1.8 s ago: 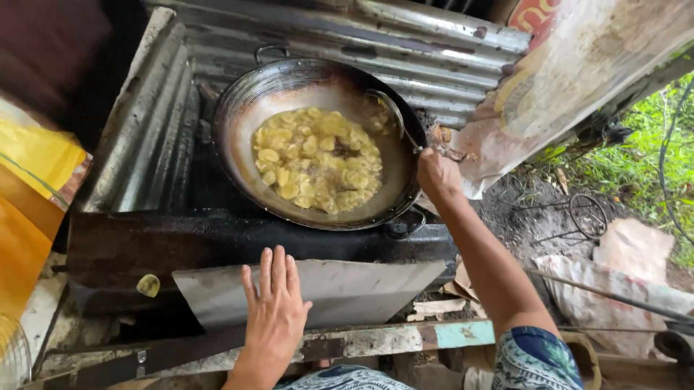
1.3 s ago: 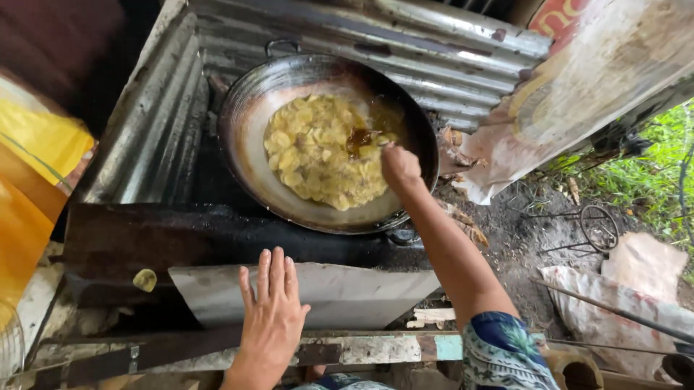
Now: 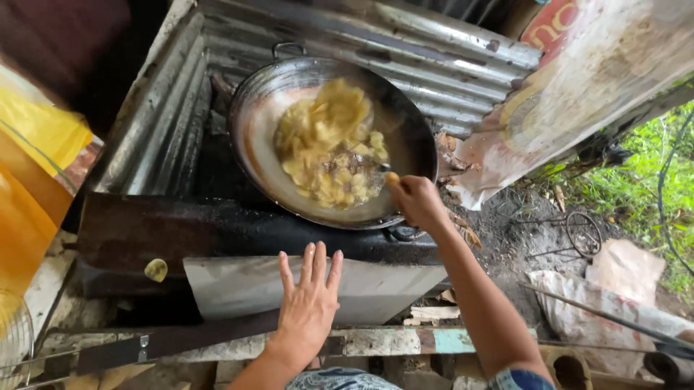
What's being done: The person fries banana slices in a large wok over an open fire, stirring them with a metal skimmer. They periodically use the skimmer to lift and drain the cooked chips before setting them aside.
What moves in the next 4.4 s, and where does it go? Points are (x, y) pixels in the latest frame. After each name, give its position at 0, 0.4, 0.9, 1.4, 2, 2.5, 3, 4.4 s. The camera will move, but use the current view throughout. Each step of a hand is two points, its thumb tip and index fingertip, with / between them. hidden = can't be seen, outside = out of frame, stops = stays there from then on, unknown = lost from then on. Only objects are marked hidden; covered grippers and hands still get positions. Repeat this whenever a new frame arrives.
metal wire skimmer with orange handle: (371, 159) (372, 157) (375, 158) (354, 146) (360, 145) (382, 135) (355, 136) (385, 134)
left hand: (335, 301)/(338, 249) (332, 297)/(333, 246) (370, 273)/(365, 218) (399, 239)/(386, 217) (419, 223)/(426, 216) (427, 252)/(435, 236) (401, 224)/(408, 210) (426, 243)/(437, 224)
right hand: (391, 187)/(394, 195) (403, 192)/(400, 177) (397, 184)/(394, 179) (381, 204)/(382, 181) (386, 168)/(378, 160) (402, 179)/(399, 167) (372, 163)/(367, 148) (404, 169)/(402, 159)

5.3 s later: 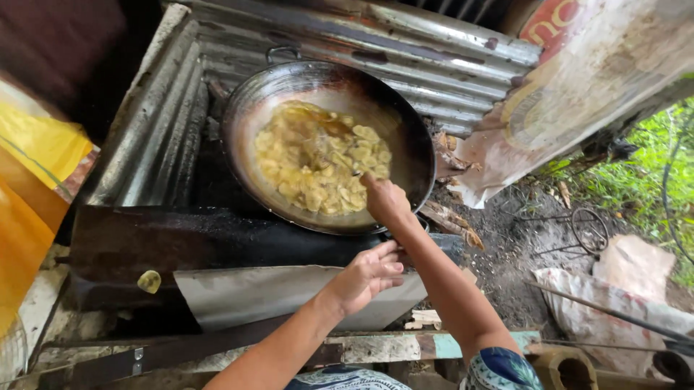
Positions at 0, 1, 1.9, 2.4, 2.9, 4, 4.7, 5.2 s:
metal wire skimmer with orange handle: (347, 166) (380, 139) (364, 196) (341, 160) (366, 144) (362, 165) (357, 164) (356, 188)
left hand: (398, 268)/(412, 245) (413, 261)/(428, 235) (424, 279)/(435, 253) (392, 264)/(401, 247) (421, 286)/(437, 273) (418, 273)/(430, 252) (419, 277)/(431, 253) (423, 296)/(443, 274)
right hand: (374, 190)/(363, 176) (399, 178)/(400, 170) (390, 202)/(391, 212) (355, 185)/(354, 191) (396, 204)/(394, 181) (384, 186)/(377, 171) (381, 190)/(373, 176) (393, 216)/(380, 203)

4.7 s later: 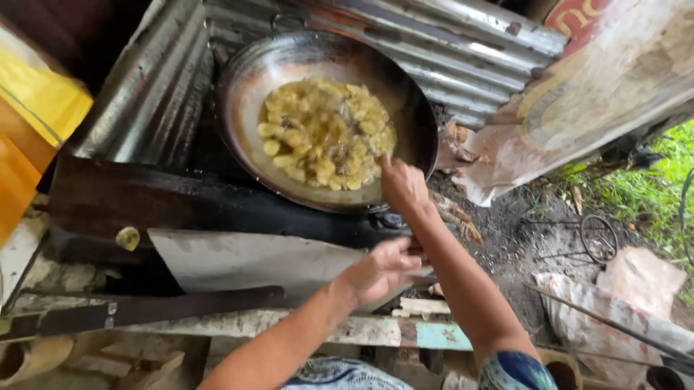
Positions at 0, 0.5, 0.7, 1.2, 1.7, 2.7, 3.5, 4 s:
metal wire skimmer with orange handle: (367, 143) (362, 166) (363, 155) (383, 148) (386, 128) (394, 146) (367, 134) (383, 135)
left hand: (415, 260)/(431, 239) (416, 279)/(440, 261) (414, 263)/(434, 248) (419, 266)/(437, 244) (423, 262)/(440, 242) (370, 266)/(378, 252) (374, 269)/(379, 258) (370, 263)/(376, 254)
right hand: (388, 172)/(381, 157) (396, 198)/(385, 184) (395, 183)/(385, 170) (426, 183)/(411, 174) (405, 163)/(403, 154) (419, 172)/(413, 166) (389, 149)/(383, 139) (411, 159)/(408, 159)

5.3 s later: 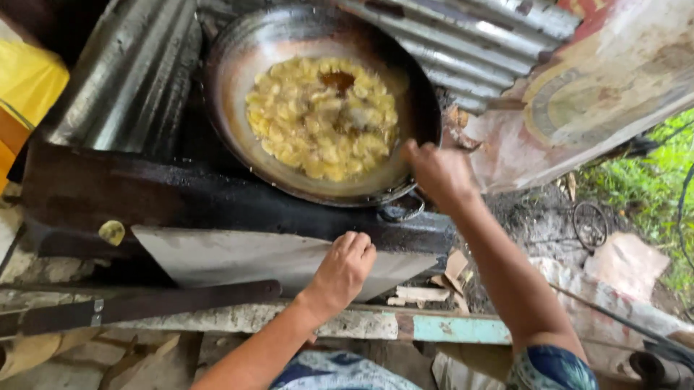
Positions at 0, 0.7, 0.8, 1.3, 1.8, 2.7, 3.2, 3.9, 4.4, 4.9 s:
metal wire skimmer with orange handle: (387, 134) (364, 109) (357, 100) (381, 121) (377, 165) (381, 123) (364, 123) (384, 131) (367, 100) (362, 157)
left hand: (363, 267)/(372, 254) (360, 263)/(370, 246) (359, 261)/(370, 245) (365, 263)/(371, 254) (366, 260)/(368, 253) (364, 253)/(364, 253) (361, 261)/(364, 255) (353, 261)/(352, 259) stops
right hand: (425, 154)/(415, 144) (381, 133)/(378, 122) (383, 133)/(379, 125) (411, 142)/(404, 133) (412, 175)/(420, 192) (397, 152)/(399, 146) (390, 164)/(389, 154) (412, 156)/(407, 154) (385, 128)/(384, 123) (412, 172)/(400, 159)

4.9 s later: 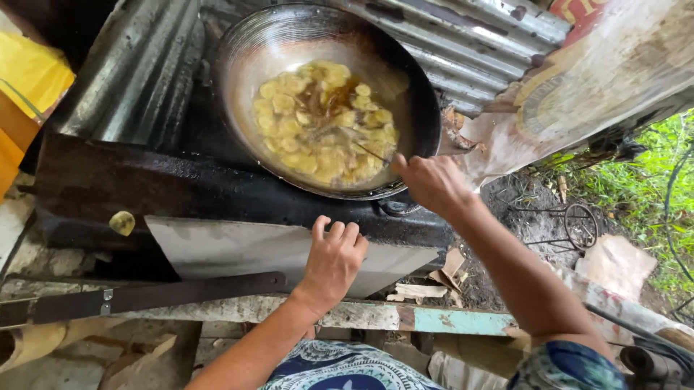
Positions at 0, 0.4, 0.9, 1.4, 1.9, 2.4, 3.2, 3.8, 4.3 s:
metal wire skimmer with orange handle: (369, 152) (355, 124) (417, 134) (357, 133) (379, 107) (387, 115) (377, 116) (398, 138) (385, 125)
right hand: (416, 167)/(405, 155) (374, 142)/(373, 135) (432, 160)/(437, 170) (382, 144)/(378, 154) (393, 133)/(390, 145) (405, 151)/(408, 146) (399, 143)/(393, 137) (424, 173)/(420, 159) (409, 161)/(410, 150)

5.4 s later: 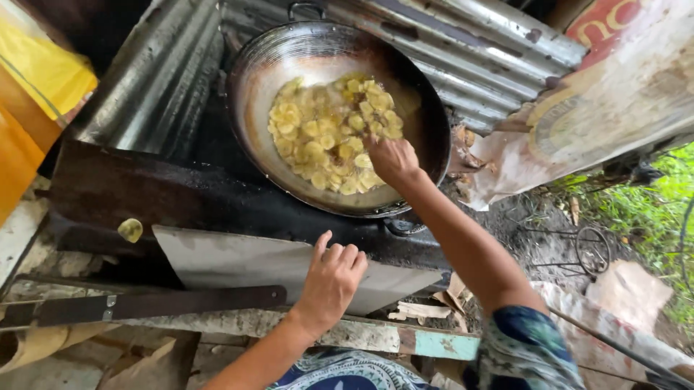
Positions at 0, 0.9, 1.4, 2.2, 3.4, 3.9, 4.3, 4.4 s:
metal wire skimmer with orange handle: (362, 128) (411, 175) (351, 143) (380, 156) (393, 141) (412, 123) (407, 121) (426, 132)
left hand: (354, 269)/(362, 257) (468, 249)/(471, 257) (429, 228)/(430, 226) (449, 258)/(456, 260) (369, 261)/(371, 259) stops
right hand: (384, 150)/(375, 133) (429, 191)/(443, 214) (365, 160)/(366, 171) (401, 189)/(403, 179) (415, 168)/(412, 158) (426, 158)/(424, 152) (425, 152)/(419, 148) (438, 157)/(438, 163)

